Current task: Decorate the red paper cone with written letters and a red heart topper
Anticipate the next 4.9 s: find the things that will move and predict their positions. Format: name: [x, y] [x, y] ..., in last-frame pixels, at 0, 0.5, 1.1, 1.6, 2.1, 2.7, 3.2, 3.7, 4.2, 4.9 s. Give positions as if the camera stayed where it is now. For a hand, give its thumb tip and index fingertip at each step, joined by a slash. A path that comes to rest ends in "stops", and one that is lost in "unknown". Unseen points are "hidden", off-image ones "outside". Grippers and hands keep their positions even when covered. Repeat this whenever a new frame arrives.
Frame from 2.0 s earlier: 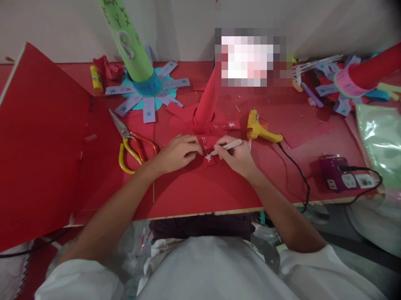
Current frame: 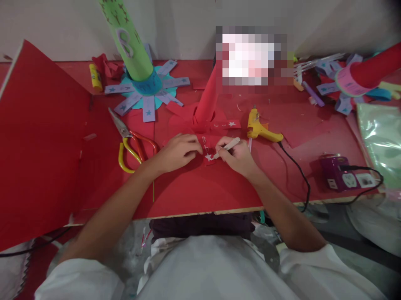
white marker pen: [227, 147] [235, 145] [221, 117] [224, 115] [228, 113] [235, 118] [235, 146] [224, 140] [217, 131] [216, 131]
red paper cone with strip base: [208, 101] [208, 101] [209, 105] [223, 118] [208, 103] [214, 99] [212, 99] stops
left hand: [192, 152]/[201, 155] [193, 150]/[200, 154] [192, 141]/[198, 111] [200, 144]/[199, 112] [194, 140]/[190, 107] [192, 129]/[185, 116] [196, 143]/[199, 138] [193, 140]/[197, 139] stops
right hand: [217, 148]/[219, 154] [224, 141]/[224, 148] [202, 124]/[204, 111] unknown

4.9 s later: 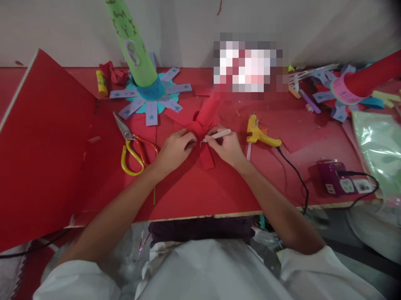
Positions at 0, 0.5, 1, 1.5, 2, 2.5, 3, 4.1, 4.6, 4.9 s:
white marker pen: [217, 136] [217, 137] [221, 144] [220, 144] [227, 153] [222, 152] stops
left hand: [191, 143]/[196, 144] [190, 143]/[196, 145] [197, 147]/[195, 144] [196, 147]/[195, 144] [197, 148]/[196, 144] [199, 153]/[196, 143] stops
right hand: [206, 137]/[208, 140] [207, 139]/[208, 141] [209, 145]/[211, 148] [209, 146]/[210, 148] [214, 153]/[214, 156] [210, 154]/[211, 156] [212, 155]/[213, 159] [211, 154]/[211, 158] stops

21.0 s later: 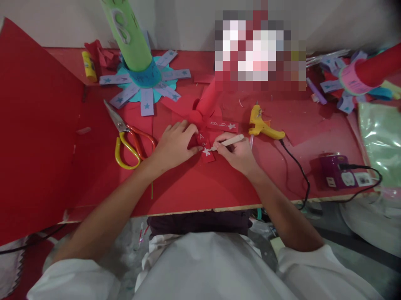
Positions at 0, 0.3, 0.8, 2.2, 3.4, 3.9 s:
white marker pen: [228, 142] [233, 140] [245, 106] [245, 124] [221, 143] [221, 140]
left hand: [198, 147]/[195, 135] [199, 146]/[195, 136] [186, 125]/[186, 120] [192, 136]/[186, 138] [191, 137]/[189, 137] [188, 138]/[188, 136]
right hand: [215, 143]/[214, 148] [219, 139]/[218, 144] [232, 113]/[231, 105] [232, 126]/[225, 118] [208, 141]/[202, 143] [208, 139]/[204, 140]

